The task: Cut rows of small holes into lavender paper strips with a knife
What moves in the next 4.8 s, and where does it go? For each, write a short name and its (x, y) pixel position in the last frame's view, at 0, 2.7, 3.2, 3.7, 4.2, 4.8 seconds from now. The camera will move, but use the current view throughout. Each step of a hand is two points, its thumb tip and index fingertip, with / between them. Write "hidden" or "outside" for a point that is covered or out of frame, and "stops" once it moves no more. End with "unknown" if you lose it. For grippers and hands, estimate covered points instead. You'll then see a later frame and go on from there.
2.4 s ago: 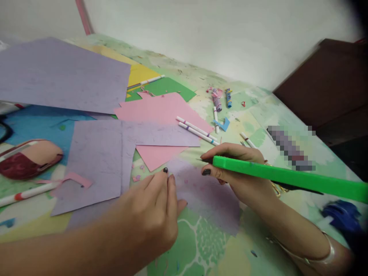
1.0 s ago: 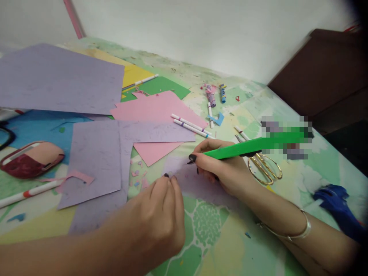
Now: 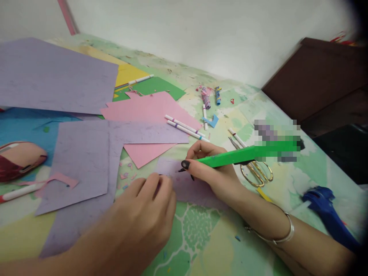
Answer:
green utility knife: (243, 155) (233, 144) (237, 142) (228, 145) stops
small lavender paper strip with holes: (190, 184) (188, 172) (187, 171) (182, 172) stops
right hand: (180, 164)/(191, 164) (181, 157)/(194, 158) (182, 153)/(198, 161) (175, 160)/(194, 164) (177, 160)/(195, 164) (180, 161)/(194, 165)

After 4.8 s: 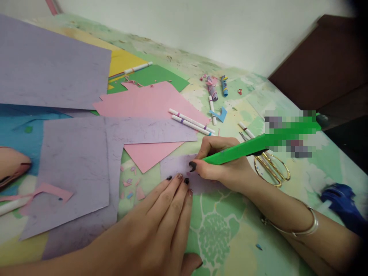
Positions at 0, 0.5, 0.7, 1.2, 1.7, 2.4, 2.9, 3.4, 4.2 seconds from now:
green utility knife: (254, 146) (255, 145) (254, 145) (255, 146) (255, 145) (292, 145) (283, 140) (270, 158) (247, 150)
small lavender paper strip with holes: (194, 176) (195, 175) (195, 176) (195, 176) (194, 175) (201, 176) (203, 172) (188, 175) (186, 174)
left hand: (201, 247)/(192, 200) (205, 246)/(195, 198) (203, 243)/(193, 197) (202, 243)/(193, 196) (204, 254)/(193, 200) (177, 211)/(189, 201) (171, 193)/(187, 175) (161, 196)/(179, 182) (163, 198)/(180, 182)
right hand: (191, 163)/(209, 168) (190, 161)/(210, 168) (191, 161)/(210, 167) (192, 161)/(210, 168) (193, 159)/(214, 167) (218, 141)/(218, 141) (220, 135)/(215, 134) (198, 175)/(201, 162) (195, 174)/(192, 166)

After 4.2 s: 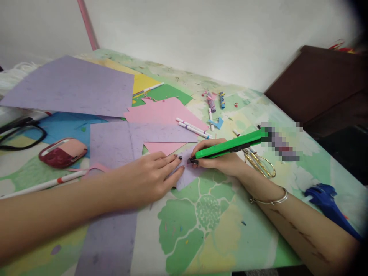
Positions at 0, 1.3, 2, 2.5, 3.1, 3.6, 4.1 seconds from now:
green utility knife: (231, 146) (231, 147) (233, 148) (239, 148) stops
left hand: (171, 177)/(183, 170) (171, 178)/(183, 170) (172, 177)/(182, 171) (176, 178)/(182, 172) (182, 181)/(182, 177) stops

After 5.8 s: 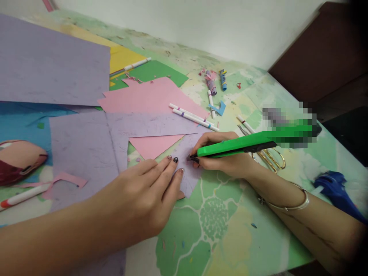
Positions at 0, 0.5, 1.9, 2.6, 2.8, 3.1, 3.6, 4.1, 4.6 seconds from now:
green utility knife: (253, 142) (253, 143) (256, 142) (255, 142) (260, 144) (258, 143) (262, 149) (261, 147) (268, 162)

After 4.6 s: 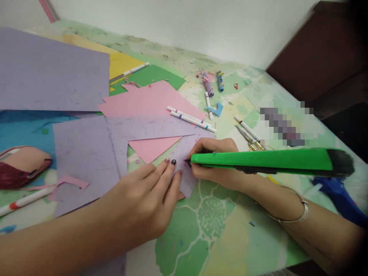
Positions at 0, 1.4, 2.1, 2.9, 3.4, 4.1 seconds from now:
green utility knife: (262, 161) (253, 150) (242, 146) (250, 156) stops
left hand: (177, 190)/(183, 179) (161, 175)/(186, 180) (165, 175)/(180, 176) (176, 180)/(184, 176) (173, 180)/(187, 176) (173, 181)/(188, 175)
right hand: (193, 163)/(191, 162) (198, 165)/(195, 161) (197, 163)/(197, 161) stops

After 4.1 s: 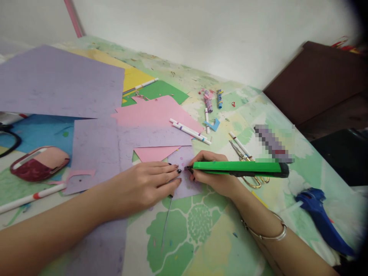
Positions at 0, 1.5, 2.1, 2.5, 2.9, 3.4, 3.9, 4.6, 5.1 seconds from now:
green utility knife: (237, 168) (236, 166) (250, 162) (263, 163) (276, 163) (279, 162) (272, 164) (234, 154) (234, 160)
small lavender paper strip with holes: (183, 170) (183, 172) (186, 172) (186, 172) (188, 182) (186, 190) (173, 169) (175, 171) (174, 173)
left hand: (169, 187)/(183, 183) (171, 188)/(182, 183) (171, 191)/(184, 186) (178, 186)/(189, 179) (180, 209)/(194, 170) (188, 189)/(181, 153) (173, 146)/(165, 142) (167, 149)/(157, 146) (169, 150)/(156, 146)
right hand: (193, 174)/(193, 171) (194, 171)/(196, 171) (204, 162)/(204, 161) (212, 156)/(216, 155) (222, 149)/(226, 150) (225, 150)/(228, 149) (213, 161)/(215, 151) (191, 171)/(190, 167) (189, 174)/(188, 173)

